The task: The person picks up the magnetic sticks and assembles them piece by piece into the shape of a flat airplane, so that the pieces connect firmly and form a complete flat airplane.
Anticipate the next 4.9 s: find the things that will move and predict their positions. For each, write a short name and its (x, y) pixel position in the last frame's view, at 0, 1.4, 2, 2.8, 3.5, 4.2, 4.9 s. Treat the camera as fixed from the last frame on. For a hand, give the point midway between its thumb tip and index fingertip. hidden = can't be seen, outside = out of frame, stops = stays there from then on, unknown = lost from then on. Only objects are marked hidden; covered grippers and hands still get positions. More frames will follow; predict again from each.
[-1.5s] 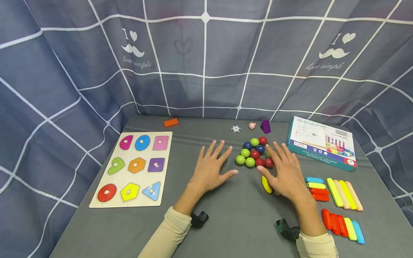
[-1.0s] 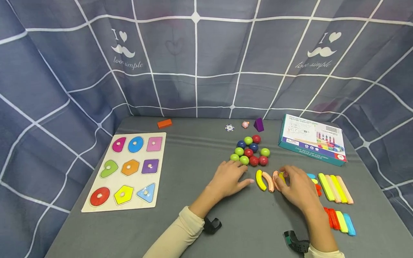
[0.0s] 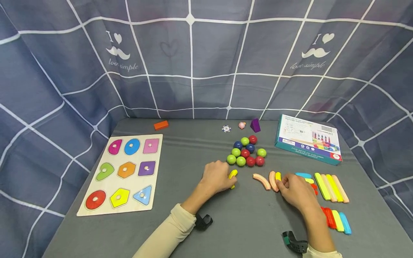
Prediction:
yellow curved magnetic stick: (232, 178) (207, 182) (208, 185) (207, 194) stops
yellow curved magnetic stick: (279, 178) (227, 171) (221, 172) (213, 174) stops
short blue magnetic stick: (303, 175) (303, 175) (303, 175) (303, 175) (301, 173) (262, 163) (227, 178)
left hand: (228, 180) (203, 185) (205, 186) (210, 178) stops
right hand: (281, 186) (229, 175) (226, 176) (230, 173) (304, 175) (263, 165) (226, 181)

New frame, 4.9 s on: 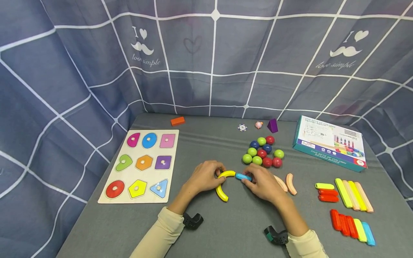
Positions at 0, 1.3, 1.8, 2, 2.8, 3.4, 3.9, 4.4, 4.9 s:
yellow curved magnetic stick: (221, 194) (222, 197) (217, 201) (217, 201) stops
short blue magnetic stick: (243, 177) (241, 176) (233, 177) stops
green magnetic ball: (257, 161) (257, 161) (257, 161) (257, 161) (245, 176) stops
short lime magnetic stick: (325, 186) (325, 186) (325, 186) (325, 186) (325, 186) (325, 186) (324, 184) (323, 183) (295, 172)
right hand: (241, 180) (241, 180) (249, 166) (256, 162) (243, 179) (250, 175) (310, 174) (325, 187) (294, 175)

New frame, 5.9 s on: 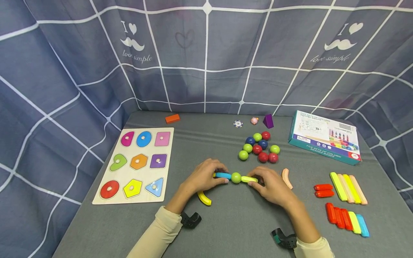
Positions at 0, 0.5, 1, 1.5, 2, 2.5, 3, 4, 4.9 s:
short red magnetic stick: (323, 187) (323, 187) (321, 188) (319, 177) (250, 166) (234, 167) stops
green magnetic ball: (243, 155) (243, 155) (243, 155) (243, 155) (243, 155) (243, 155) (243, 155) (243, 156) (234, 155)
right hand: (247, 183) (256, 176) (318, 183) (314, 177) (249, 161) (233, 162) (232, 163) (241, 156) (231, 157)

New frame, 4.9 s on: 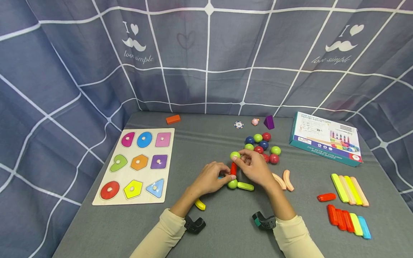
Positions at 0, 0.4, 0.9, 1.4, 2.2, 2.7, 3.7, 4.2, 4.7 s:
short red magnetic stick: (234, 170) (234, 173) (233, 173) (234, 174) (232, 176) (232, 177) (230, 176) stops
green magnetic ball: (235, 156) (234, 161) (234, 162) (234, 162) (233, 163) (232, 163) stops
peach curved magnetic stick: (280, 181) (280, 181) (280, 181) (278, 180) (268, 166) (235, 149) stops
left hand: (232, 179) (231, 180) (231, 181) (232, 178) (231, 173) (231, 173) (228, 172) (225, 169) (230, 158)
right hand: (232, 158) (232, 161) (235, 162) (275, 166) (265, 168) (234, 151) (237, 152) stops

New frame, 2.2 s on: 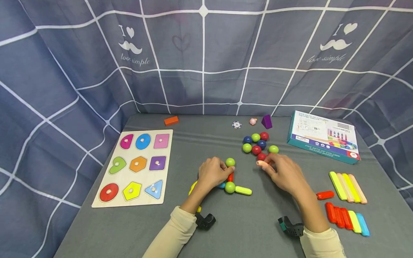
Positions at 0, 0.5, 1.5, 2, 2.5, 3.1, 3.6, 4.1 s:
green magnetic ball: (230, 163) (227, 162) (222, 162) (221, 162) (225, 164) stops
peach curved magnetic stick: (265, 166) (232, 149) stops
left hand: (228, 173) (228, 173) (226, 172) (223, 169) (228, 158) stops
right hand: (263, 167) (231, 151) (234, 152) (235, 153) (236, 152) (252, 149) (245, 152) (244, 155)

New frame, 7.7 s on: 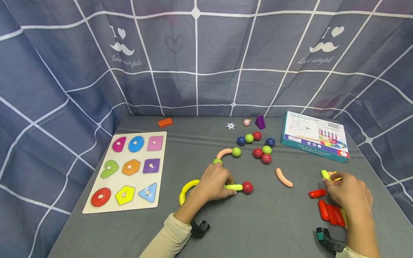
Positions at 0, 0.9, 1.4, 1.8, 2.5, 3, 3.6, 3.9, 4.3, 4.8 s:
yellow curved magnetic stick: (182, 200) (182, 200) (182, 200) (182, 200) (182, 200) (182, 200) (182, 200) (182, 200) (186, 205) (190, 204)
short blue magnetic stick: (211, 186) (211, 186) (211, 186) (211, 186) (211, 186) (211, 186) (211, 186) (211, 186) (209, 184) (206, 179)
green magnetic ball: (222, 189) (222, 189) (222, 189) (222, 189) (222, 189) (222, 189) (222, 189) (222, 189) (222, 189) (218, 180)
short lime magnetic stick: (234, 187) (234, 187) (234, 187) (234, 187) (234, 188) (234, 188) (234, 188) (234, 188) (234, 188) (231, 179)
short red magnetic stick: (221, 176) (221, 176) (221, 176) (221, 176) (221, 176) (221, 176) (221, 176) (221, 176) (221, 176) (217, 168)
red magnetic ball: (247, 187) (247, 187) (248, 187) (247, 187) (248, 188) (248, 188) (248, 188) (248, 188) (248, 188) (242, 177)
long lime magnetic stick: (328, 179) (268, 164) (247, 167) (247, 169) (246, 170) (245, 170) (245, 170) (245, 170) (244, 169) (238, 160)
left hand: (232, 193) (232, 193) (232, 193) (236, 188) (236, 152) (240, 153) (242, 154) (227, 156) (200, 182) (198, 182)
right hand: (330, 180) (269, 165) (246, 169) (246, 170) (245, 171) (244, 172) (244, 172) (243, 172) (243, 171) (236, 162)

